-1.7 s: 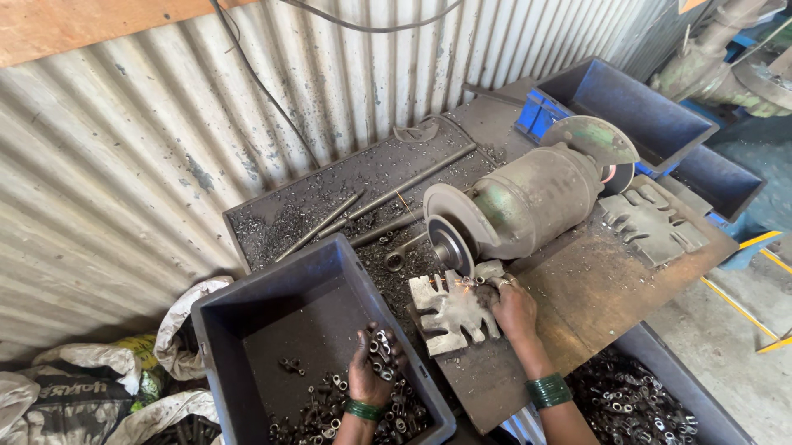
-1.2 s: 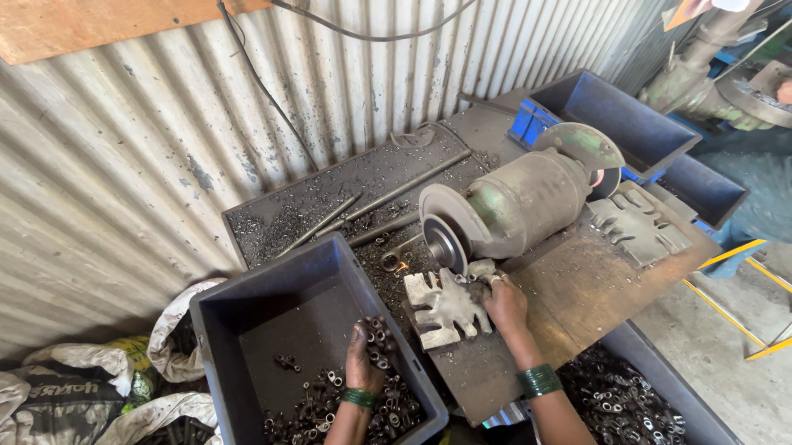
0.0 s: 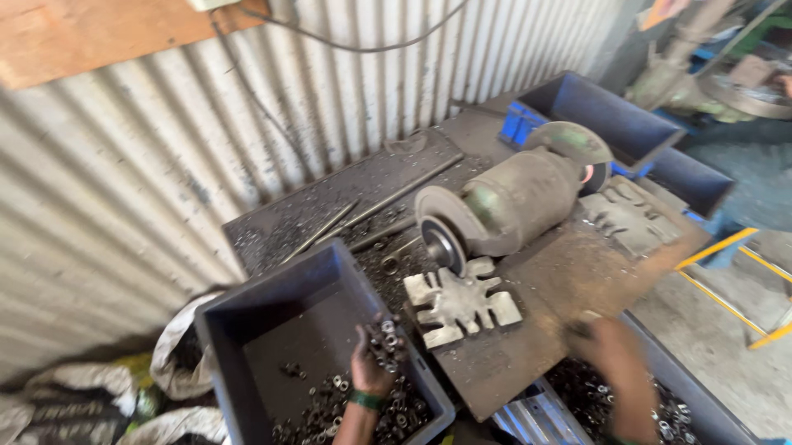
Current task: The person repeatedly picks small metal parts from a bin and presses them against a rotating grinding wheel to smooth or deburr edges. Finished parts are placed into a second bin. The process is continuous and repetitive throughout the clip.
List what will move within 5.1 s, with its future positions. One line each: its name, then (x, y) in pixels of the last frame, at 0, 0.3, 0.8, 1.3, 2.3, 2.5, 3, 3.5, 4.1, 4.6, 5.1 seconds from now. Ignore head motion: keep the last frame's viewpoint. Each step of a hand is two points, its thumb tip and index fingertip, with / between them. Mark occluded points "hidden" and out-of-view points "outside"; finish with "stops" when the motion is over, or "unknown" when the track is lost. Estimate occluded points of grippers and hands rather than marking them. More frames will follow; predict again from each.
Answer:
handful of small metal parts: (386, 342) (406, 347) (416, 344) (399, 345) (389, 358) (393, 360) (389, 349) (392, 346) (397, 340) (425, 341) hidden
small metal ring part: hidden hidden (431, 315) (473, 294) (467, 284) (468, 284) (480, 281) (465, 281) (482, 283) hidden hidden
left hand: (356, 320)/(383, 309) (380, 322)/(414, 309) (392, 322)/(414, 305) (381, 325)/(387, 317) (375, 339)/(378, 329) (379, 338)/(384, 332) (379, 330)/(379, 320) (382, 324)/(382, 313) (389, 322)/(388, 308) (442, 345)/(439, 327) (296, 338)/(282, 326)
right hand: (568, 336)/(566, 326) (468, 339)/(466, 317) (449, 313)/(434, 306) (483, 307)/(492, 292) (487, 294)/(485, 280) (486, 293)/(485, 277) (484, 294)/(488, 281) (480, 289)/(479, 274) (491, 292)/(489, 275) (474, 345)/(463, 322) (462, 328)/(454, 314)

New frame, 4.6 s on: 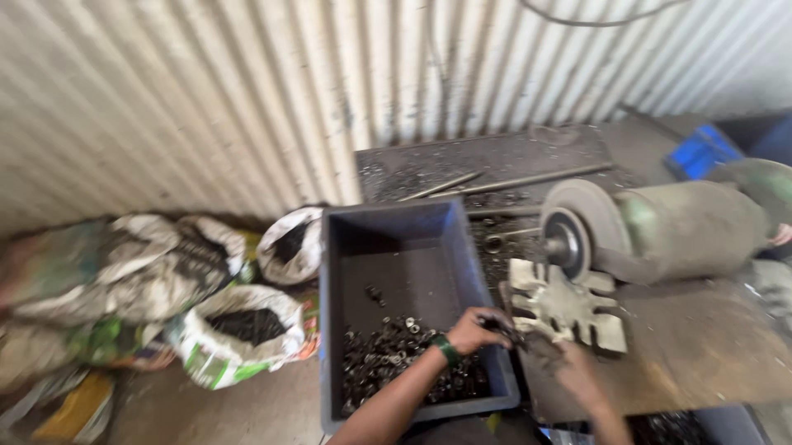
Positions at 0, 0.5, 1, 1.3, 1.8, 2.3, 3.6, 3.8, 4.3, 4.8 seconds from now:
handful of small metal parts: hidden hidden (401, 288) (441, 292) (445, 311) (444, 313) (447, 310) (445, 309) (460, 307) (451, 327)
small metal ring part: hidden (536, 319) (572, 312) (570, 297) (567, 293) (569, 294) (564, 288) (566, 292) hidden hidden
left hand: (513, 338)/(517, 320) (379, 272)/(371, 257) (415, 283)/(412, 267) (441, 279)/(446, 267) (443, 293)/(444, 286) (441, 296)/(441, 287) (445, 293)/(444, 282) (443, 293)/(444, 281) (462, 297)/(464, 292) (462, 358)/(462, 319)
right hand: (542, 355)/(539, 329) (536, 333)/(532, 318) (584, 325)/(586, 306) (576, 310)/(585, 301) (587, 310)/(589, 295) (585, 311)/(587, 296) (574, 303)/(581, 293) (570, 307)/(578, 297) (661, 387)/(677, 380) (486, 364)/(490, 340)

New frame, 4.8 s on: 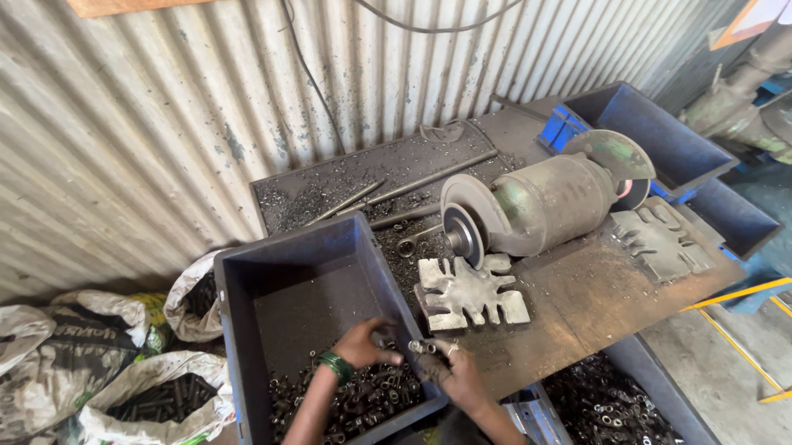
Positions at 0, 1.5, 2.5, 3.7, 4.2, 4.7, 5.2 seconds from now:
handful of small metal parts: hidden (370, 359) (382, 342) (399, 334) (401, 340) (393, 340) (386, 345)
small metal ring part: (421, 347) (480, 278) (495, 290) hidden hidden hidden hidden
small metal ring part: hidden hidden hidden hidden (411, 337) (479, 283) (477, 282)
left hand: (404, 367)/(397, 327) (391, 363)/(386, 351) (369, 320)/(383, 316) (379, 310)/(401, 314) (398, 313)/(410, 316) (394, 321)/(392, 318) (382, 324)/(388, 321)
right hand: (426, 365)/(426, 340) (497, 292)/(496, 278) (499, 302)/(502, 291) (619, 316)/(611, 314) (403, 357)/(407, 329) (491, 300)/(493, 283) (489, 296)/(494, 282)

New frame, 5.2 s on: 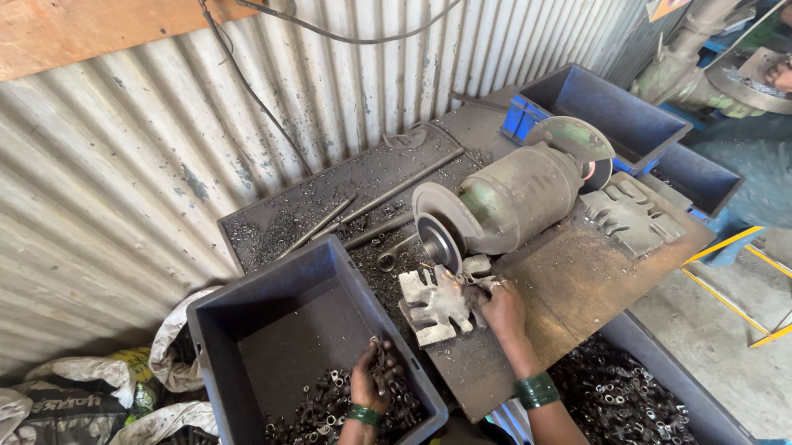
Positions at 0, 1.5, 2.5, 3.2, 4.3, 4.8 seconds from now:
left hand: (376, 342)/(382, 338) (380, 337)/(378, 326) (383, 337)/(382, 329) (376, 362)/(350, 341) outside unknown
right hand: (478, 295)/(481, 281) (477, 299)/(477, 285) (480, 281)/(480, 269) (549, 333)/(540, 307) (403, 438)/(389, 431) (401, 429)/(391, 417)

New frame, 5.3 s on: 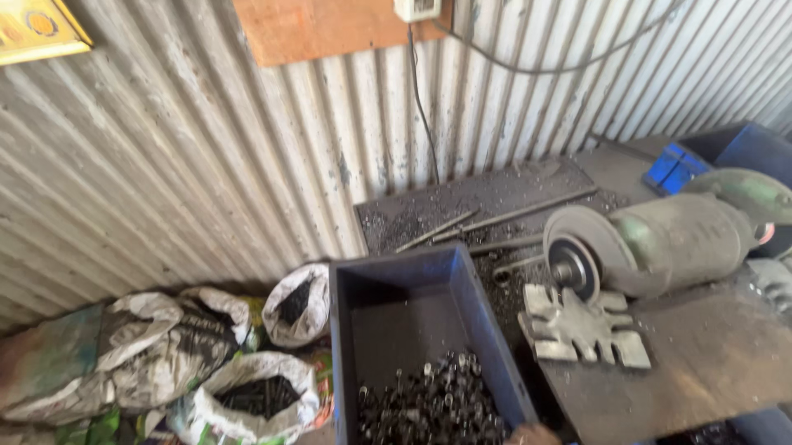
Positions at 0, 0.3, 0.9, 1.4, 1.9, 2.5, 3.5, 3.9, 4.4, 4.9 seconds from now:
blue plastic bin of metal parts: (423, 361) (428, 351) (436, 353) (455, 327) stops
handful of small metal parts: hidden hidden hidden hidden hidden hidden hidden hidden (421, 315) (479, 355)
right hand: (494, 432)/(493, 416) (499, 339)/(516, 327) (506, 424)/(508, 406) (614, 363)/(623, 341) (600, 360)/(602, 329) (603, 356)/(613, 342) (471, 413)/(473, 401) (476, 403)/(467, 396) (484, 363)/(482, 341) (499, 341)/(495, 320)

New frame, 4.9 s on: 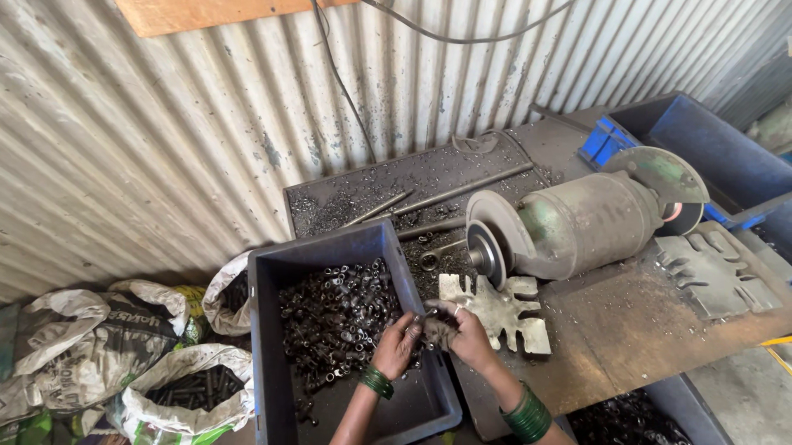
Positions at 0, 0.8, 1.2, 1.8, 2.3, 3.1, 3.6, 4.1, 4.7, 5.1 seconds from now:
handful of small metal parts: (412, 339) (377, 349) (379, 353) (382, 347) (389, 348) (395, 347) (401, 350) (418, 361) (408, 362) (401, 361)
small metal ring part: (432, 316) (510, 309) (507, 299) (503, 298) (504, 297) (507, 298) hidden hidden hidden hidden
small metal ring part: hidden hidden hidden hidden hidden hidden hidden (430, 346) (512, 314) (512, 304)
left hand: (418, 324)/(419, 318) (360, 327)/(369, 330) (362, 331)/(370, 332) (359, 328)/(375, 320) (364, 329)/(385, 323) (371, 328)/(393, 320) (382, 329)/(402, 325) (419, 334)/(429, 336) (400, 335)/(403, 333) (394, 339)/(394, 330)
right hand: (427, 325)/(425, 304) (522, 326)/(525, 311) (525, 320)/(524, 301) (524, 317)/(523, 299) (522, 318)/(524, 299) (527, 315)/(527, 299) (594, 359)/(610, 343) (447, 362)/(438, 327) (529, 329)/(532, 314) (532, 327)/(531, 308)

